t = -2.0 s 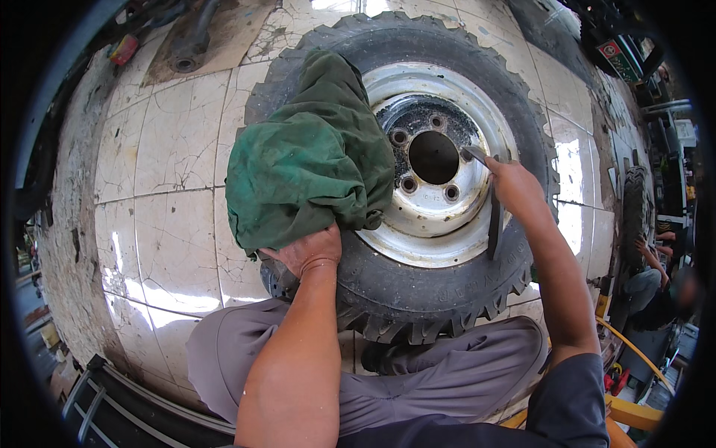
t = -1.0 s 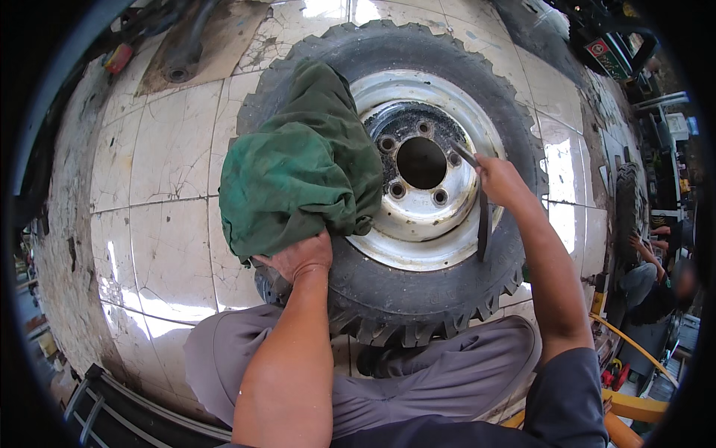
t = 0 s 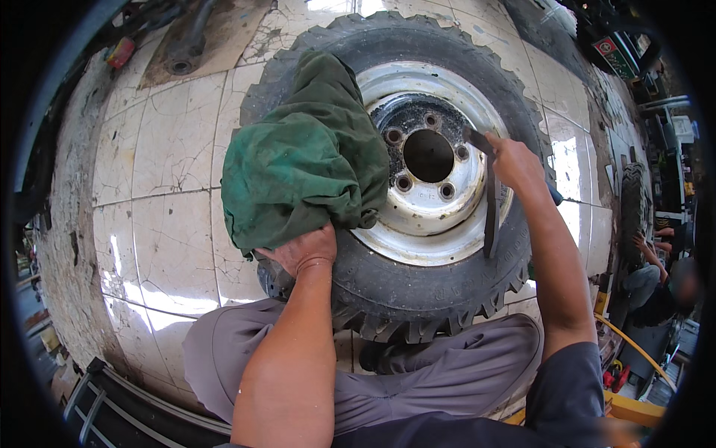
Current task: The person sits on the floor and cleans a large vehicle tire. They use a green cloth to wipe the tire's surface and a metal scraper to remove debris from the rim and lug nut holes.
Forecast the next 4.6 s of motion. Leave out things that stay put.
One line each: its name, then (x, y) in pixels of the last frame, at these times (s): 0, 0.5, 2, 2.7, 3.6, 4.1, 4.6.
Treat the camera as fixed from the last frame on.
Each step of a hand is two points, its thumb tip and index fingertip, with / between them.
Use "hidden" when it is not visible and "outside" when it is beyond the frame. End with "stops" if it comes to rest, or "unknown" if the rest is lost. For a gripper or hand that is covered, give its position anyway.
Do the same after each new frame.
metal scraper with blue handle: (488, 148) (491, 151) (477, 159) (480, 161) (482, 158) (482, 159) (490, 172)
right hand: (505, 159)/(490, 138) (503, 160)/(496, 136) (495, 178)/(485, 158) (497, 180)/(487, 161) (497, 177)/(487, 160) (495, 176)/(485, 159) (495, 172)/(490, 152)

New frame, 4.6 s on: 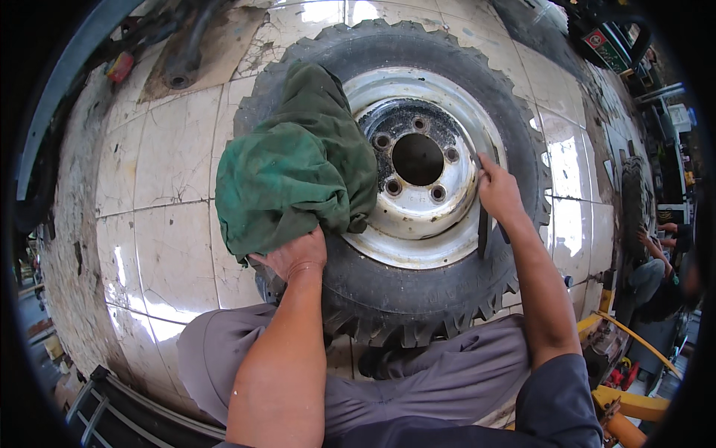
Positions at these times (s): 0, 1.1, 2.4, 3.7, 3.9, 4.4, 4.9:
metal scraper with blue handle: (479, 171) (466, 168) (484, 160) (482, 189) (486, 212) (470, 243) (461, 270)
right hand: (484, 171)/(478, 152) (478, 185)/(464, 154) (486, 166)/(487, 143) (483, 196)/(483, 167) (492, 225)/(487, 193) (469, 252)/(472, 228) (481, 240)/(484, 228)

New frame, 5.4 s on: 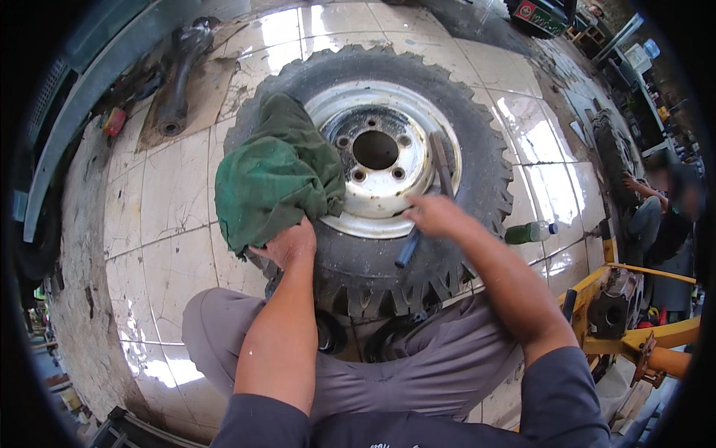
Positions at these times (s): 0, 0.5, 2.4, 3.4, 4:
metal scraper with blue handle: (413, 235) (435, 220) (430, 175) (429, 145) (420, 144)
right hand: (405, 214)/(410, 209) (429, 222)/(433, 204) (436, 179)/(440, 177) (435, 152)/(430, 131) (430, 153)/(423, 132)

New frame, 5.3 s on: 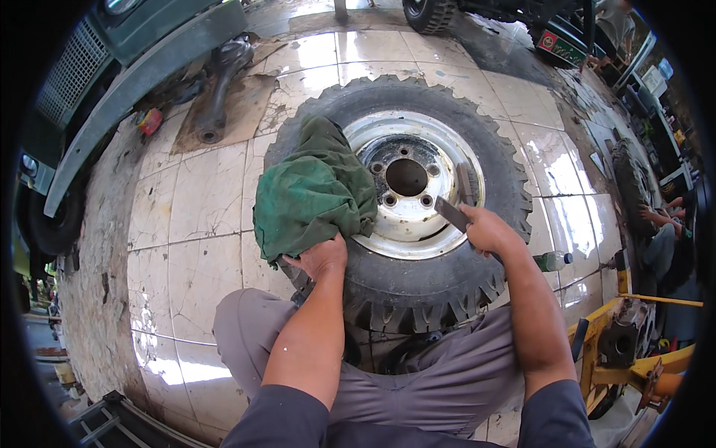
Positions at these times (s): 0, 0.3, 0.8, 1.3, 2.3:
metal scraper with blue handle: (460, 221) (462, 195) (461, 209) (478, 199) (460, 198)
right hand: (475, 227)/(461, 207) (469, 204)/(467, 183) (473, 216)/(463, 199) (484, 208)/(477, 187) (468, 207)/(465, 186)

